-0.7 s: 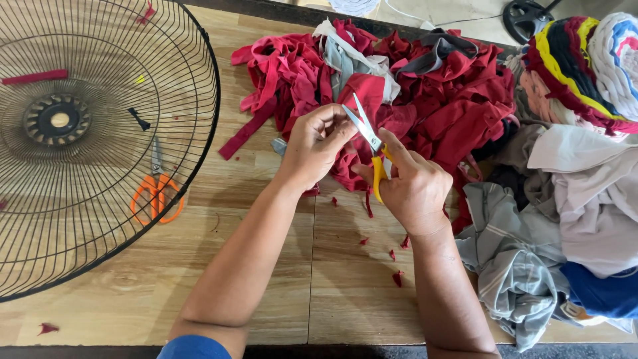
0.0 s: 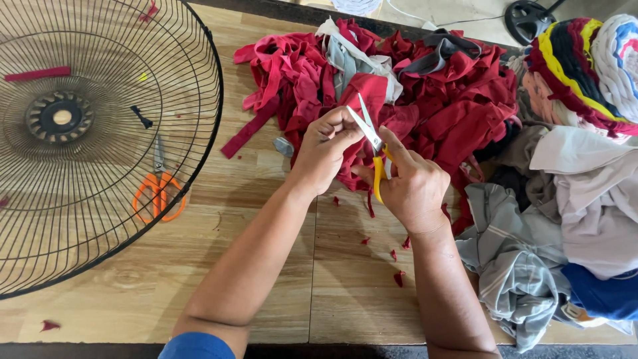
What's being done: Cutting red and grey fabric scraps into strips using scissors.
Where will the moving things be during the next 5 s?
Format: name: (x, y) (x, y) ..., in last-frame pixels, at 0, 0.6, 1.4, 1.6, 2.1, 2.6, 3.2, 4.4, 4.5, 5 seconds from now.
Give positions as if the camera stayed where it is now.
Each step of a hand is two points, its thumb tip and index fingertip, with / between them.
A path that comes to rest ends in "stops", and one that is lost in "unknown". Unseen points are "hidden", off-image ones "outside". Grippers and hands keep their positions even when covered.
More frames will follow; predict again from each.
yellow-handled scissors: (378, 151) (375, 151) (440, 132) (449, 135) (473, 142) (628, 183) (465, 129) (569, 39) (569, 37) (510, 41)
large red fabric piece: (365, 125) (360, 123) (363, 121) (364, 121) (361, 123) (361, 131) (365, 120) (364, 124) (363, 127) (344, 125)
red fabric hem strip: hidden hidden (395, 138) (397, 141) (411, 153) (408, 148) (406, 144) (456, 86) (458, 90) (507, 55)
left hand: (369, 126)/(366, 133) (361, 129)/(355, 132) (384, 145)/(379, 119) (384, 144)/(376, 123) (396, 163)/(397, 144) (320, 127)/(315, 129) (374, 151)/(366, 155) (340, 150)/(337, 154) (341, 155)/(341, 148) (294, 95)/(302, 92)
right hand: (351, 164)/(381, 127) (345, 166)/(382, 126) (395, 144)/(412, 115) (403, 142)/(421, 117) (429, 140)/(450, 125) (612, 160)/outside (427, 138)/(440, 123) (549, 44)/(556, 29) (565, 48)/(568, 35) (482, 54)/(525, 34)

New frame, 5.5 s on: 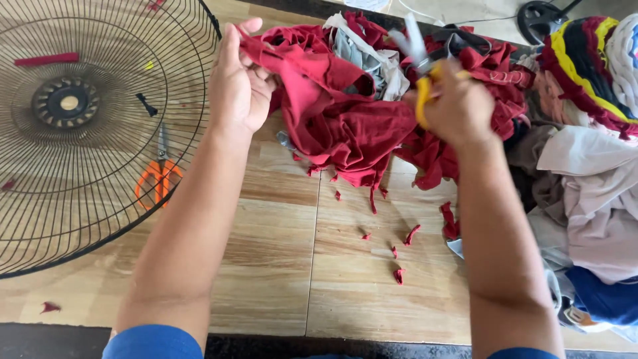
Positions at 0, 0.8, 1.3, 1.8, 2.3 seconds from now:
yellow-handled scissors: (426, 70) (442, 92) (512, 71) (428, 111) (431, 126)
large red fabric piece: (339, 118) (342, 119) (368, 108) (340, 106) (355, 105)
left hand: (225, 30)/(253, 26) (357, 165)/(365, 178) (309, 92)/(323, 101) (369, 100)/(364, 116) (352, 81)/(373, 89)
right hand: (408, 93)/(439, 70) (406, 107)/(424, 97) (452, 82)/(481, 68) (396, 124)/(417, 107) (409, 130)/(422, 115)

